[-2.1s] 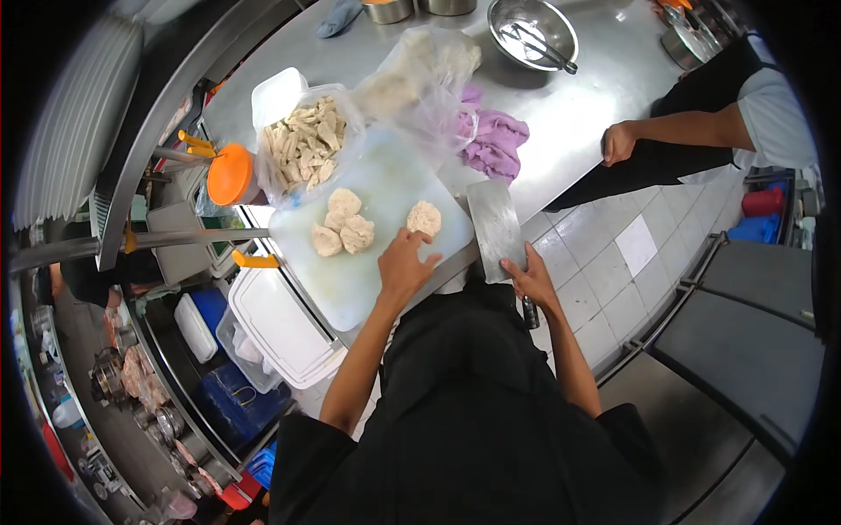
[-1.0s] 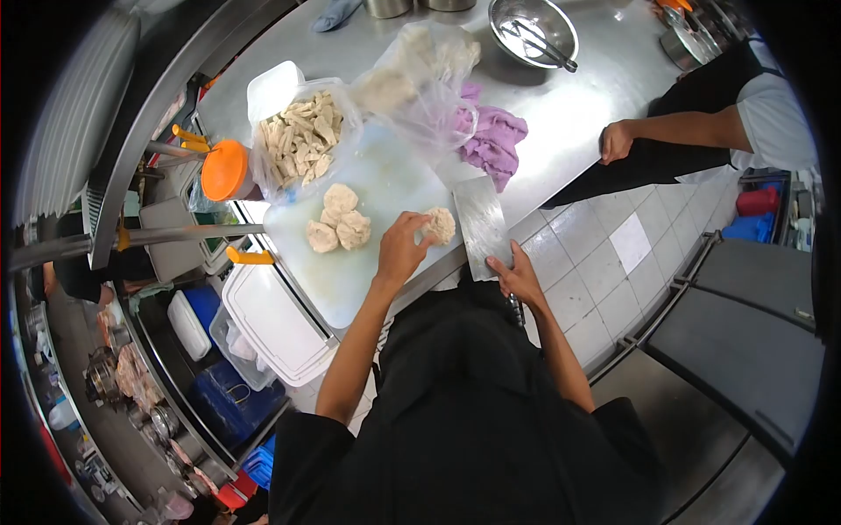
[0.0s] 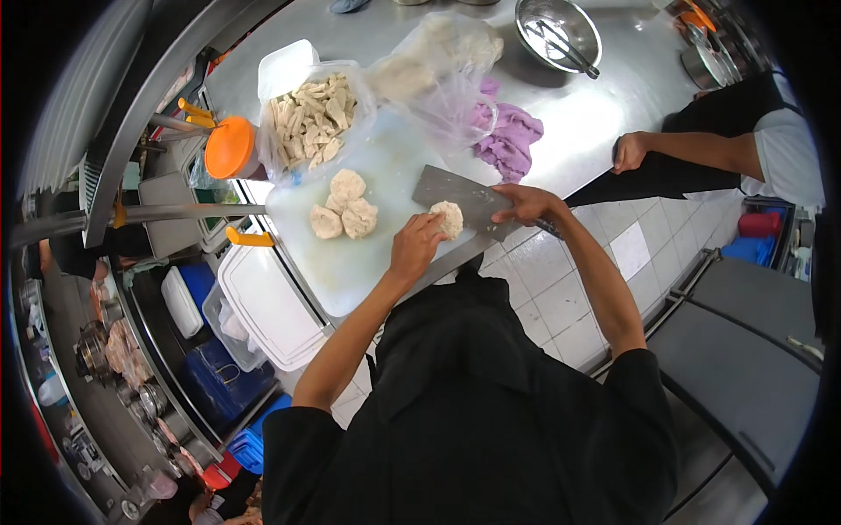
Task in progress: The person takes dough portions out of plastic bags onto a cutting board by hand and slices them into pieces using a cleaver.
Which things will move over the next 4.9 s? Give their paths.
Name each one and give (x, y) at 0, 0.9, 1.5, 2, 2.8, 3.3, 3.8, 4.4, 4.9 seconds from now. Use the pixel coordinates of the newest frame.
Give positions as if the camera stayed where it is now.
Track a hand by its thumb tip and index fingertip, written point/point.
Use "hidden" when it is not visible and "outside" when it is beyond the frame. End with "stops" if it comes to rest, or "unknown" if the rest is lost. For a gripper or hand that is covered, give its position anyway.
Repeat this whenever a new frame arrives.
steel cleaver: (473, 206) (443, 214) (463, 213) (449, 200) (439, 206) (426, 203) (417, 204) (413, 204) (464, 225)
round pale dough portion: (447, 219) (434, 221) (436, 217) (424, 204) (424, 199) (421, 196) (420, 198) (423, 197) (416, 199)
left hand: (445, 234)/(443, 211) (429, 233)/(425, 211) (442, 226)/(425, 207) (431, 218)/(421, 191) (417, 207)/(417, 194) (409, 205)/(410, 197) (402, 212)/(407, 200) (403, 213)/(402, 205) (376, 191)/(400, 192)
right hand: (494, 219)/(485, 200) (449, 254)/(463, 234) (474, 240)/(487, 225) (470, 236)/(471, 220) (467, 245)/(464, 230) (461, 241)/(456, 230) (455, 241)/(448, 228) (442, 235)/(441, 219) (468, 245)/(474, 235)

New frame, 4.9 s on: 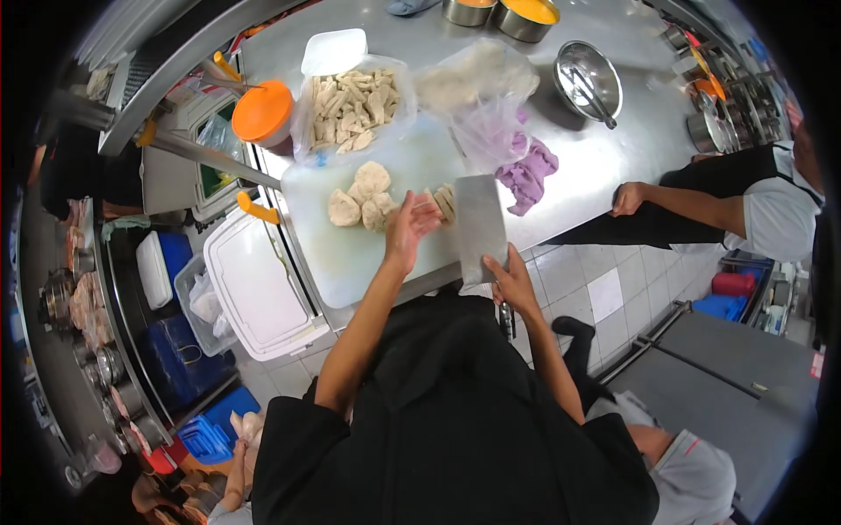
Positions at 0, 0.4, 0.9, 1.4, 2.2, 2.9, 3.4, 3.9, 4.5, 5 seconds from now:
steel cleaver: (484, 236) (465, 246) (440, 195) (485, 248) (493, 252) (496, 233) (482, 219) (471, 226) (450, 214) (477, 226)
round pale dough portion: (380, 213) (380, 213) (380, 213) (383, 215) (440, 232) (454, 226) (454, 226) (453, 226) (447, 224) (470, 227)
left hand: (410, 187)/(428, 194) (471, 198)/(454, 175) (359, 58)/(343, 52) (387, 224)/(387, 196) (435, 236)/(428, 220) (454, 235)/(451, 220) (452, 234)/(449, 220) (452, 235)/(448, 221) (447, 235)/(438, 219) (446, 231)/(432, 219)
right hand: (486, 254)/(489, 248) (467, 257)/(474, 249) (448, 219)/(456, 208) (489, 269)/(496, 261) (500, 270)/(502, 256) (514, 247)/(512, 233) (502, 230)/(496, 220) (479, 244)/(481, 231) (448, 249)/(463, 239) (478, 253)/(488, 242)

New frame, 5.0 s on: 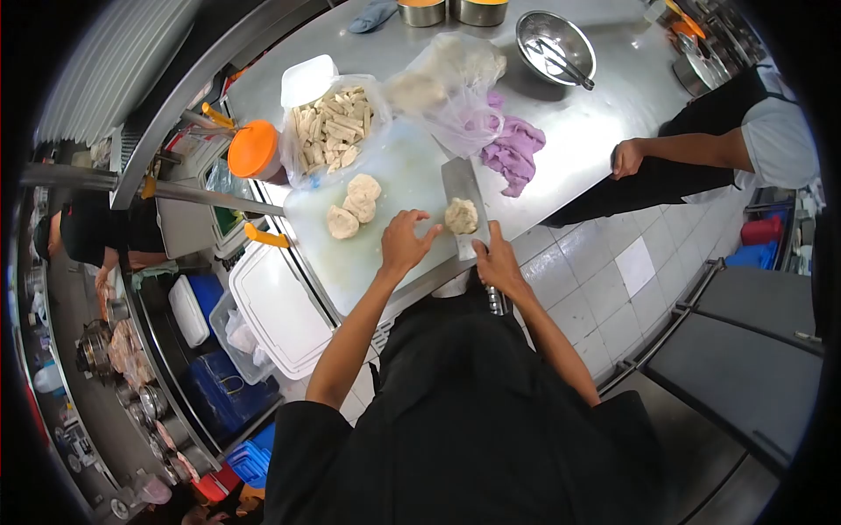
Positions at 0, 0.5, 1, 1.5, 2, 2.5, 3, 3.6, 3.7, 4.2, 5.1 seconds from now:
steel cleaver: (467, 214) (453, 213) (503, 223) (478, 211) (478, 210) (473, 210) (453, 200) (444, 221) (437, 214) (427, 214) (424, 225)
round pale dough portion: (461, 217) (447, 221) (464, 217) (443, 205) (449, 210) (424, 210) stops
left hand: (438, 225)/(424, 216) (453, 231)/(441, 208) (472, 235)/(458, 207) (437, 219)/(440, 189) (448, 221)/(459, 192) (423, 224)/(415, 186) (427, 215)/(413, 192) (417, 214)/(416, 203) (416, 214)/(415, 205) (412, 216)/(413, 210) (405, 222)/(406, 215)
right hand: (472, 240)/(481, 227) (457, 246)/(467, 232) (513, 250)/(521, 238) (491, 236)/(501, 225) (492, 231)/(500, 222) (484, 233)/(492, 220) (468, 233)/(474, 216) (476, 258)/(470, 242) (473, 249)/(466, 235) (460, 250)/(457, 239) (454, 256)/(452, 243)

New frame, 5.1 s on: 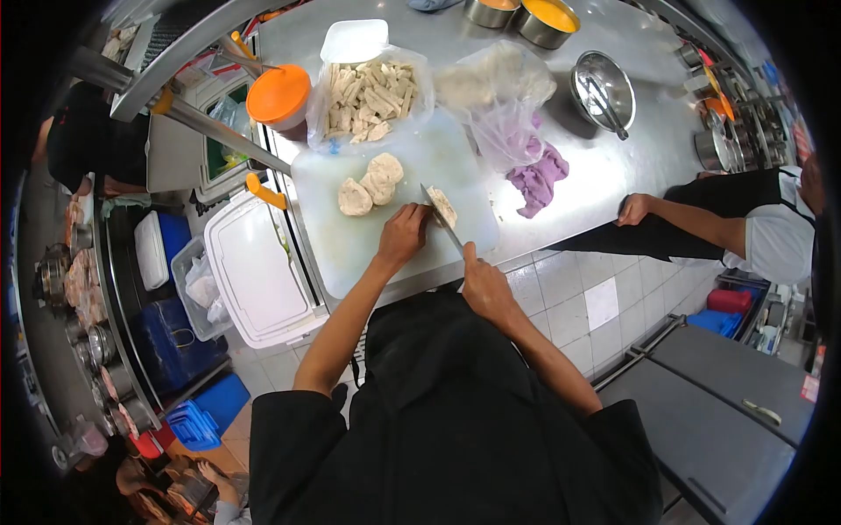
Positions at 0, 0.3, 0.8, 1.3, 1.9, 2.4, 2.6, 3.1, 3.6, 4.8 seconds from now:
steel cleaver: (445, 224) (445, 213) (479, 226) (454, 232) (475, 209) (496, 243) (499, 246) (506, 251) (501, 248) (480, 224)
round pale dough portion: (377, 186) (377, 186) (377, 186) (377, 186) (377, 186) (412, 204) (432, 219) (457, 233) stops
left hand: (423, 216)/(427, 209) (421, 211)/(419, 206) (400, 182)/(423, 188) (464, 191)/(448, 168) (376, 96)/(365, 73) (428, 220)/(416, 199) (452, 233)/(440, 204) (449, 232)/(457, 206) (459, 237)/(461, 217) (458, 239)/(457, 222)
right hand: (468, 263)/(468, 250) (466, 241)/(473, 227) (482, 250)/(487, 235) (451, 245)/(461, 229) (475, 234)/(486, 217) (501, 271)/(504, 254) (503, 272)/(505, 257) (512, 268)/(509, 260) (507, 268)/(506, 261) (490, 244)/(488, 228)

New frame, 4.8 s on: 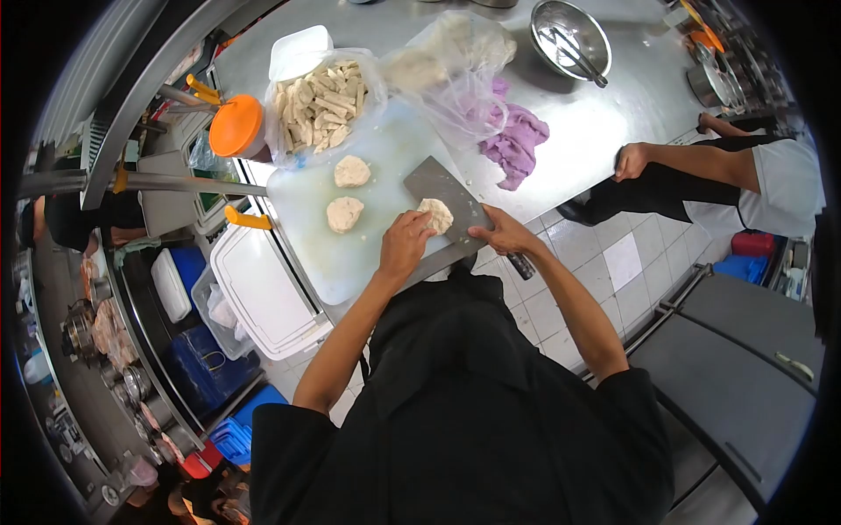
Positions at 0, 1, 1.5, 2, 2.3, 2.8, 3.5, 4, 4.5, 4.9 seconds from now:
steel cleaver: (456, 207) (454, 198) (436, 198) (432, 203) (433, 217) (424, 214) (408, 200) (402, 205) (430, 213) (455, 202)
round pale dough portion: (435, 217) (431, 217) (416, 208) (416, 202) (418, 204) (419, 203) (409, 207) (408, 198) stops
left hand: (433, 228)/(430, 211) (429, 232)/(416, 215) (422, 219)/(409, 199) (410, 212)/(409, 195) (409, 210)/(410, 192) (403, 206)/(405, 198) (393, 208)/(398, 201) (390, 209)/(393, 203) (356, 183)/(399, 184) (414, 187)/(395, 171)
right hand: (468, 227)/(467, 210) (465, 234)/(477, 220) (454, 233)/(459, 220) (463, 250)/(460, 233) (463, 262)/(460, 244) (455, 256)/(452, 238) (439, 235)/(436, 216) (432, 242)/(430, 226) (443, 238)/(451, 222) (474, 234)/(481, 226)

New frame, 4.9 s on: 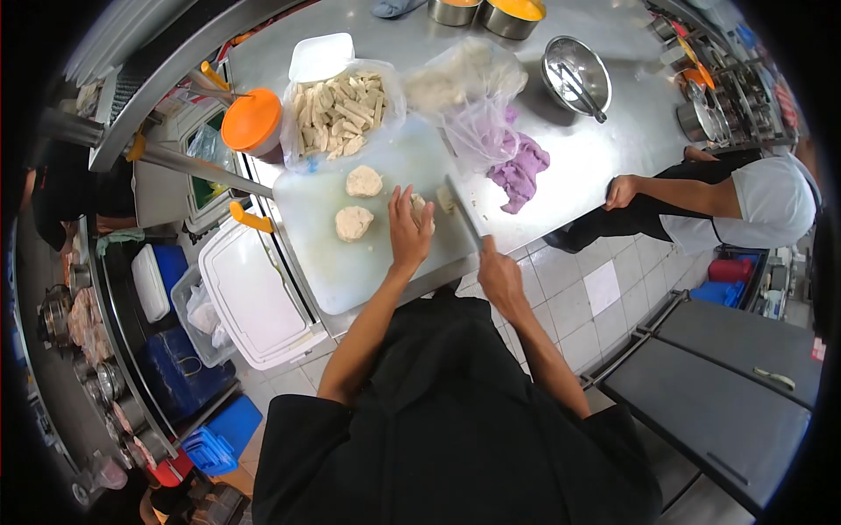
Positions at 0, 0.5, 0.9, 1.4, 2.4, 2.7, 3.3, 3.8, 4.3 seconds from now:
steel cleaver: (465, 220) (441, 247) (402, 173) (471, 223) (474, 242) (481, 245) (475, 246) (468, 233) (447, 228)
round pale dough portion: (364, 182) (364, 182) (364, 182) (364, 182) (426, 232) stops
left hand: (428, 202)/(410, 185) (433, 204)/(416, 186) (356, 103)/(340, 80) (356, 137)/(343, 123) (425, 244)/(414, 216) (428, 236)/(425, 220) (431, 239)/(429, 229) stops
right hand: (482, 251)/(488, 244) (442, 262)/(454, 248) (411, 200)/(423, 192) (476, 272)/(483, 241) (486, 267)/(494, 252) (487, 266)/(487, 257) (490, 264)/(488, 251) (483, 249)/(480, 237) (456, 246)/(462, 232)

